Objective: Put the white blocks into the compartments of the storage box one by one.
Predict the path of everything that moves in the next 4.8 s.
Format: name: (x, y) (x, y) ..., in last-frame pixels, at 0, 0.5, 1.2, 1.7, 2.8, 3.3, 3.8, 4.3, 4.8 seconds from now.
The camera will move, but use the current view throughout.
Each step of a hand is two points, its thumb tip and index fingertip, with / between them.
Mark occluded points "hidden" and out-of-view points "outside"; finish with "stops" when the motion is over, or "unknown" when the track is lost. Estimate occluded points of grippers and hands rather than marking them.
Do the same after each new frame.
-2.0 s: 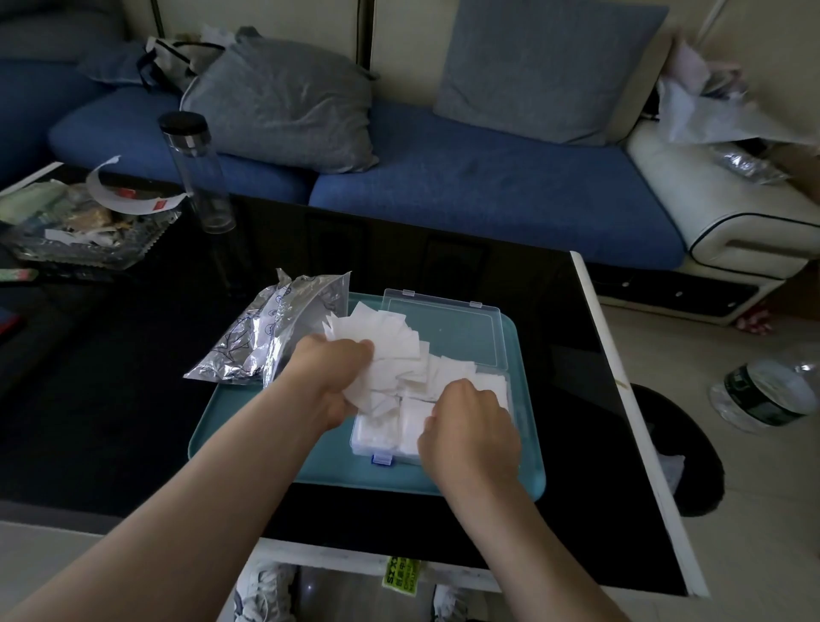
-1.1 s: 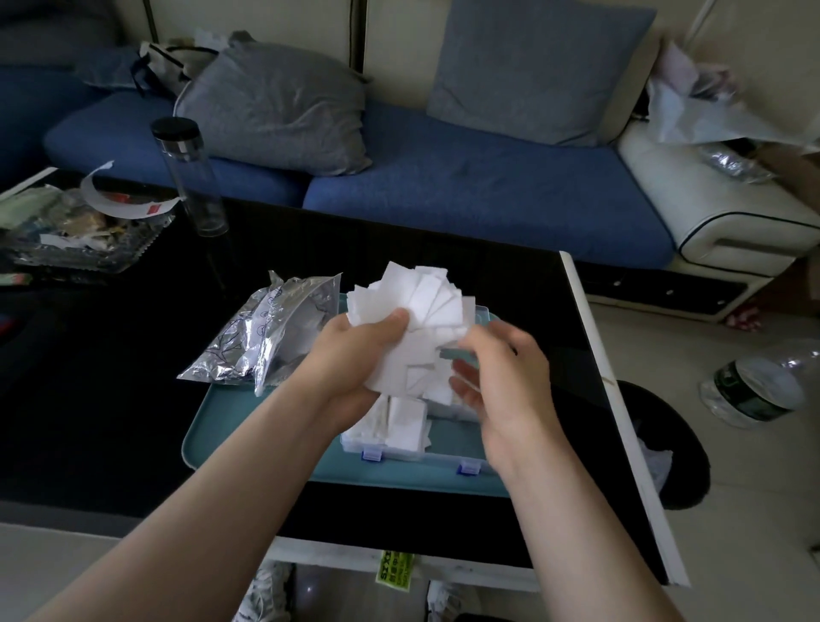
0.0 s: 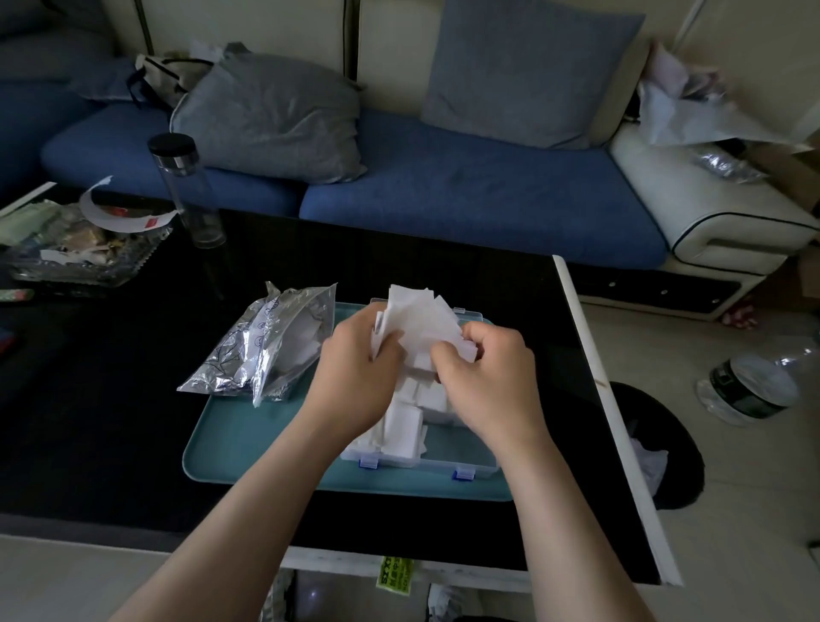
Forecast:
bunch of white square pads: (418, 327) (415, 310) (417, 307) (415, 313) (406, 321) stops
left hand: (393, 339)/(415, 334) (413, 313)/(416, 305) (417, 309)/(424, 304) (408, 301)/(418, 306) (399, 307)/(410, 317) (431, 348)/(436, 319) (417, 337)/(413, 313) (409, 339)/(417, 314) (411, 341)/(411, 318)
right hand: (443, 352)/(444, 370) (445, 318)/(449, 304) (436, 311)/(441, 270) (431, 316)/(442, 277) (450, 296)/(444, 290) (438, 303)/(444, 288) (477, 289)/(472, 277) (432, 309)/(441, 284) (451, 284)/(451, 266)

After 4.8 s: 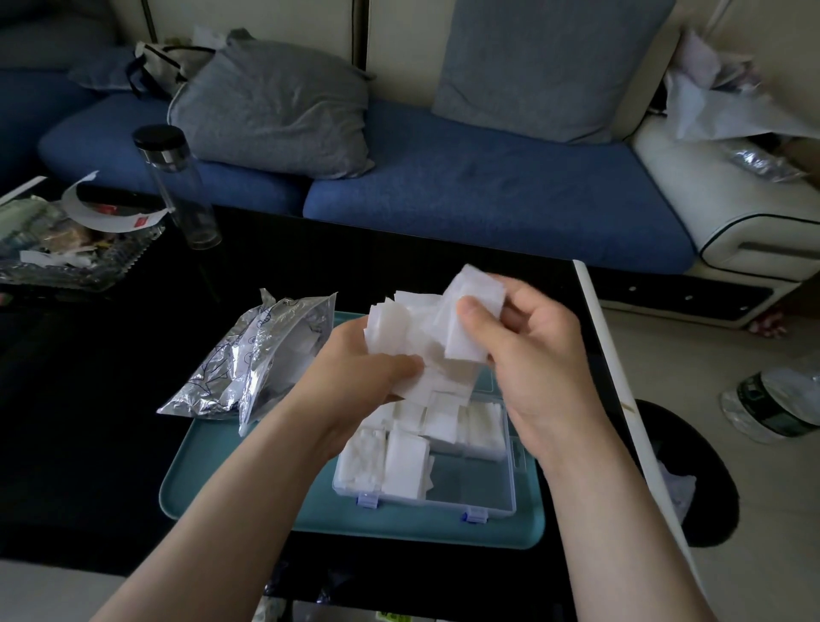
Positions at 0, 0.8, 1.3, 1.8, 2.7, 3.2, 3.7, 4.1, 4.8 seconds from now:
bunch of white square pads: (413, 340) (440, 379) (415, 332) (418, 319) (418, 344) (412, 343) (409, 344) (415, 355) (399, 328)
left hand: (418, 367)/(418, 341) (419, 385)/(436, 376) (387, 353)/(393, 334) (409, 326)/(411, 308) (417, 343)/(419, 324) (422, 346)/(416, 327) (401, 329)/(410, 334) (409, 351)/(417, 337) (386, 329)/(396, 318)
right hand: (466, 305)/(466, 283) (464, 307)/(466, 286) (457, 325)/(459, 308) (465, 315)/(473, 307) (429, 387)/(419, 310) (420, 387)/(423, 308) (406, 395)/(415, 354) (396, 416)/(413, 333) (446, 382)/(445, 375)

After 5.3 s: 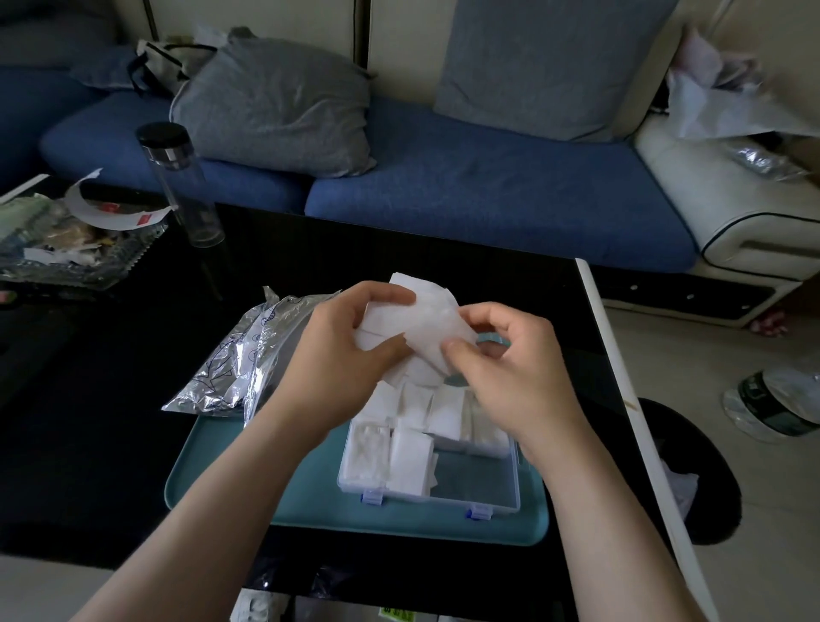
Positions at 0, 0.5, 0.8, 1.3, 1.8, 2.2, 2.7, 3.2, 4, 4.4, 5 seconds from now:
bunch of white square pads: (410, 323) (403, 321) (405, 317) (401, 308) (401, 305) (406, 300) (407, 304) (399, 302) (412, 345) (408, 372) (421, 412)
small stack of white square pads: hidden (449, 321) (484, 313) (438, 333) (440, 333) (439, 316) (451, 320) (466, 321) (420, 319) (408, 331) (409, 361)
left hand: (409, 340)/(412, 299) (423, 355)/(412, 291) (412, 346)/(402, 288) (398, 319)/(405, 292) (390, 316)/(398, 293) (419, 325)/(420, 304) (424, 334)/(423, 302) (401, 314)/(399, 294) (425, 321)/(419, 360) (396, 341)/(430, 358) (422, 306)/(447, 374)
right hand: (448, 340)/(445, 313) (452, 319)/(452, 306) (481, 315)/(475, 300) (429, 333)/(438, 314) (432, 339)/(439, 325) (434, 319)/(454, 292) (445, 315)/(458, 294) (459, 316)/(473, 300) (441, 334)/(446, 262) (438, 325)/(444, 279) (426, 326)/(411, 310)

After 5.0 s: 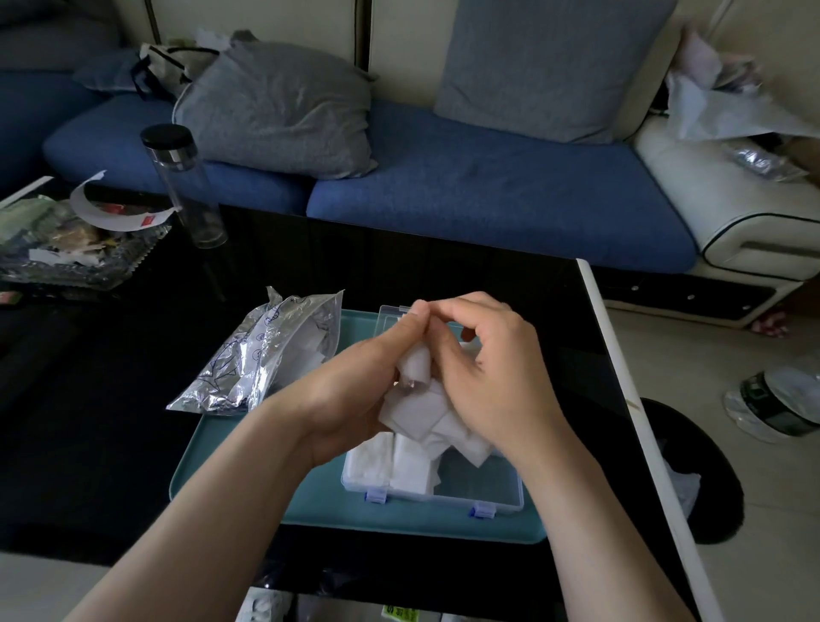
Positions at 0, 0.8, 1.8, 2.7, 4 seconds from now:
bunch of white square pads: (425, 410) (424, 409) (415, 429) (424, 405) (419, 400)
small stack of white square pads: (414, 359) (410, 346) (393, 358) (404, 353) (404, 340)
left hand: (427, 305)/(451, 373) (428, 305)/(452, 342) (436, 353)/(420, 398) (410, 299)/(443, 363) (423, 310)/(439, 367)
right hand: (430, 325)/(415, 309) (376, 393)/(445, 318) (381, 444)/(390, 305) (374, 410)/(412, 338) (426, 340)/(422, 337)

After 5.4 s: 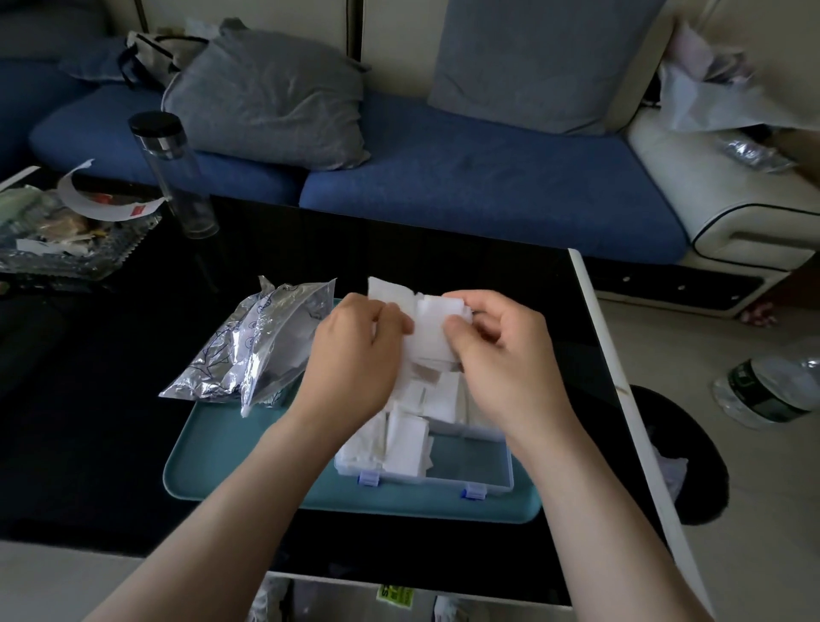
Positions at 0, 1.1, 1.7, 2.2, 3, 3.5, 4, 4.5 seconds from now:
bunch of white square pads: (400, 327) (359, 343) (392, 337) (406, 320) (414, 331) (424, 334) (444, 333) (434, 339)
small stack of white square pads: (439, 328) (438, 462) (423, 475) (433, 478) stops
left hand: (387, 307)/(404, 337) (363, 351)/(343, 325) (384, 347)/(380, 328) (403, 330)/(398, 322) (411, 352)/(402, 288) (391, 337)/(413, 313) (399, 343)/(420, 317) (390, 340)/(426, 325)
right hand: (454, 322)/(442, 300) (467, 447)/(462, 444) (443, 433)/(432, 454) (427, 362)/(420, 358) (455, 336)/(455, 326) (456, 341)/(458, 332) (424, 349)/(430, 350) (432, 348)/(438, 328)

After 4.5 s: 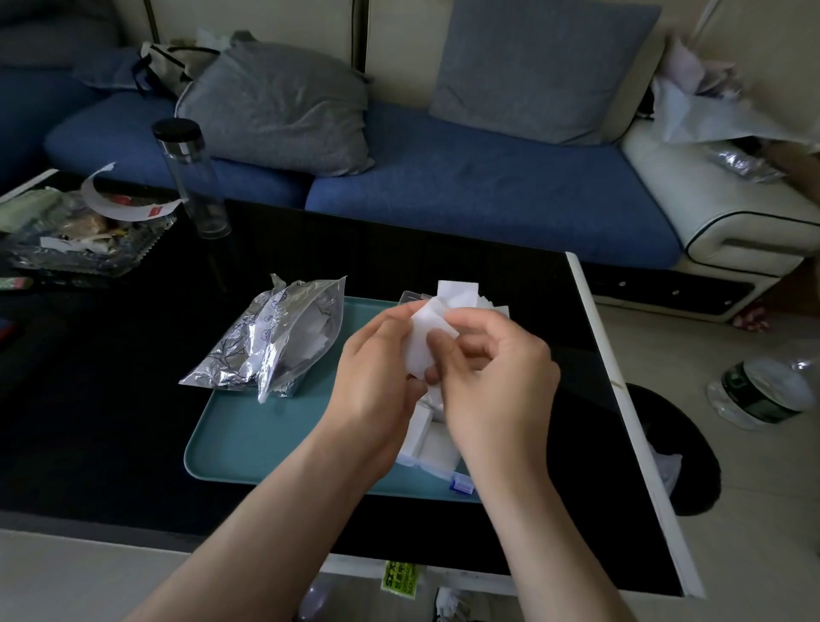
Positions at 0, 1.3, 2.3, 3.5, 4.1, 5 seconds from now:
bunch of white square pads: (442, 327) (432, 338) (426, 328) (427, 332) (426, 333) (427, 360)
left hand: (401, 328)/(434, 314) (404, 319)/(422, 311) (409, 323)/(418, 309) (414, 330)/(416, 305) (394, 321)/(416, 305) (404, 384)/(440, 342)
right hand: (440, 335)/(446, 317) (457, 337)/(461, 319) (442, 334)/(453, 333) (465, 322)/(468, 299) (442, 343)/(458, 317) (435, 364)/(426, 313)

